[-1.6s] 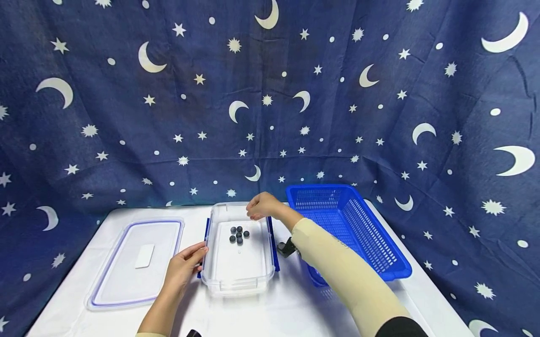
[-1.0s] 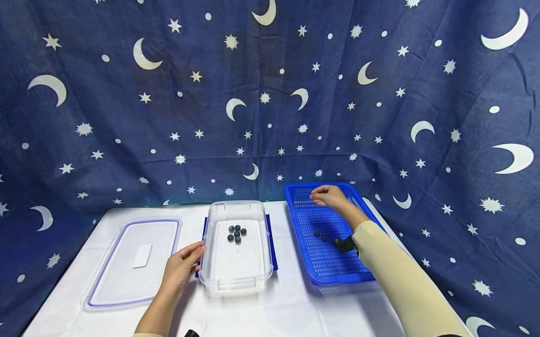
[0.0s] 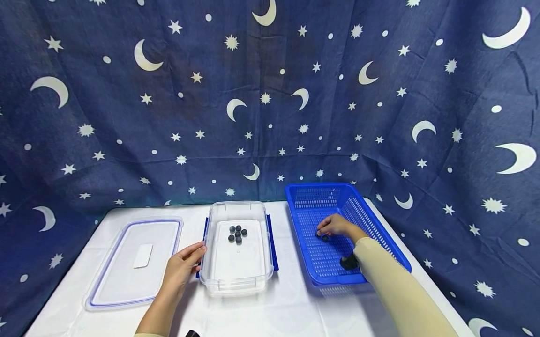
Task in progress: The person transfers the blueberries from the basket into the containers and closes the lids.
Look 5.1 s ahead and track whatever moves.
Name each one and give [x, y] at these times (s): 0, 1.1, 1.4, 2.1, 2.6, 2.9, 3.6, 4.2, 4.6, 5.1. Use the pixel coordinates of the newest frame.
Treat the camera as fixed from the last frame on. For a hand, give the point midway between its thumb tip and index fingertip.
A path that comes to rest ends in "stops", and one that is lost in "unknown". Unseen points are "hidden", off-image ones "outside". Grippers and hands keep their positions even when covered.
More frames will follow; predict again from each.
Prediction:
dark blueberry: [318, 234] [318, 232] [320, 225] [316, 216] [305, 215] [299, 211] [284, 202] [264, 207] [249, 215] [243, 226]
right hand: [321, 234] [320, 232] [323, 224] [317, 218] [307, 216] [301, 211] [287, 205] [266, 209] [251, 217] [246, 227]

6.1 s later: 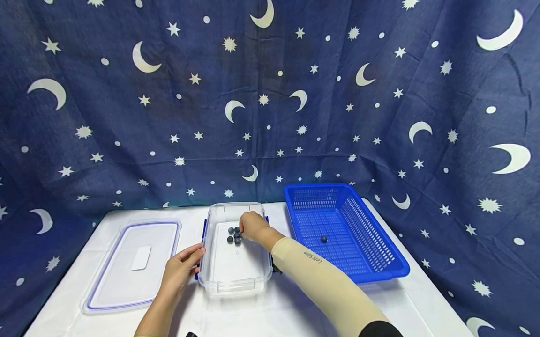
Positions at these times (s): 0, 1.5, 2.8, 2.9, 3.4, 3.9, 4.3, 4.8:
dark blueberry: [324, 239] [324, 239] [318, 229] [316, 227] [309, 217] [296, 207] [278, 202] [249, 202]
right hand: [244, 237] [325, 227] [320, 230] [319, 226] [310, 213] [297, 202] [279, 198] [251, 197]

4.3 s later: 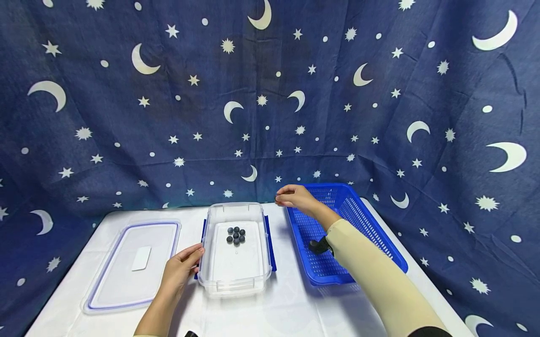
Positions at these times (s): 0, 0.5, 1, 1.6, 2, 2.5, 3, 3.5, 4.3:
dark blueberry: [277, 202] [248, 202] [234, 209] [228, 228] [228, 232] [216, 232] stops
left hand: [203, 248] [203, 248] [203, 248] [203, 247] [203, 248] [203, 248] [203, 247] [180, 245] [84, 302]
right hand: [278, 198] [250, 197] [234, 210] [229, 229] [231, 232] [239, 210] [263, 214] stops

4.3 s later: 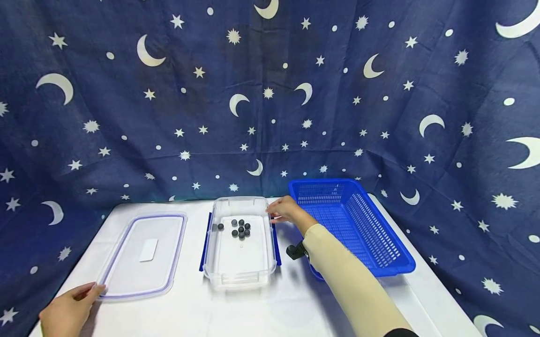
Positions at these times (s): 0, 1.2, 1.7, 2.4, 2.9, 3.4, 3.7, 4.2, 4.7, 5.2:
clear plastic lid with blue seal: [148, 251] [146, 251] [147, 251] [141, 246] [153, 233] [164, 233] [165, 231] [172, 229] [175, 229] [178, 228]
left hand: [93, 291] [88, 291] [89, 291] [81, 287] [90, 272] [103, 271] [103, 263] [157, 267] [182, 276] [180, 272]

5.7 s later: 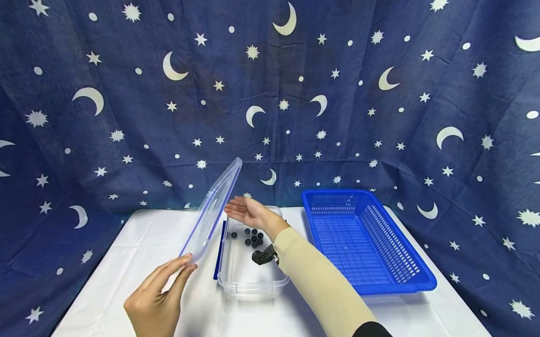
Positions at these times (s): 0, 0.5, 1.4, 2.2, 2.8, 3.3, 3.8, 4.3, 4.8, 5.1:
clear plastic lid with blue seal: [212, 210] [197, 216] [219, 230] [251, 235] [255, 237] stops
left hand: [188, 260] [164, 264] [171, 264] [217, 274] [222, 275] stops
right hand: [234, 200] [230, 205] [253, 204] [276, 211] [281, 216] [281, 215] [280, 216] [281, 217] [281, 220] [280, 223]

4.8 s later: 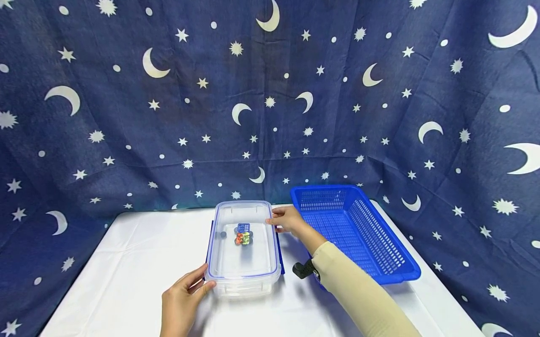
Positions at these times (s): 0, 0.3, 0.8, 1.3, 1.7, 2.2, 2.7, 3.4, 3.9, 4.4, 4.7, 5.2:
left hand: [210, 276] [210, 276] [209, 279] [210, 279] [210, 280] [210, 282] [208, 261] [215, 235] [208, 245] [209, 240] [210, 240] unknown

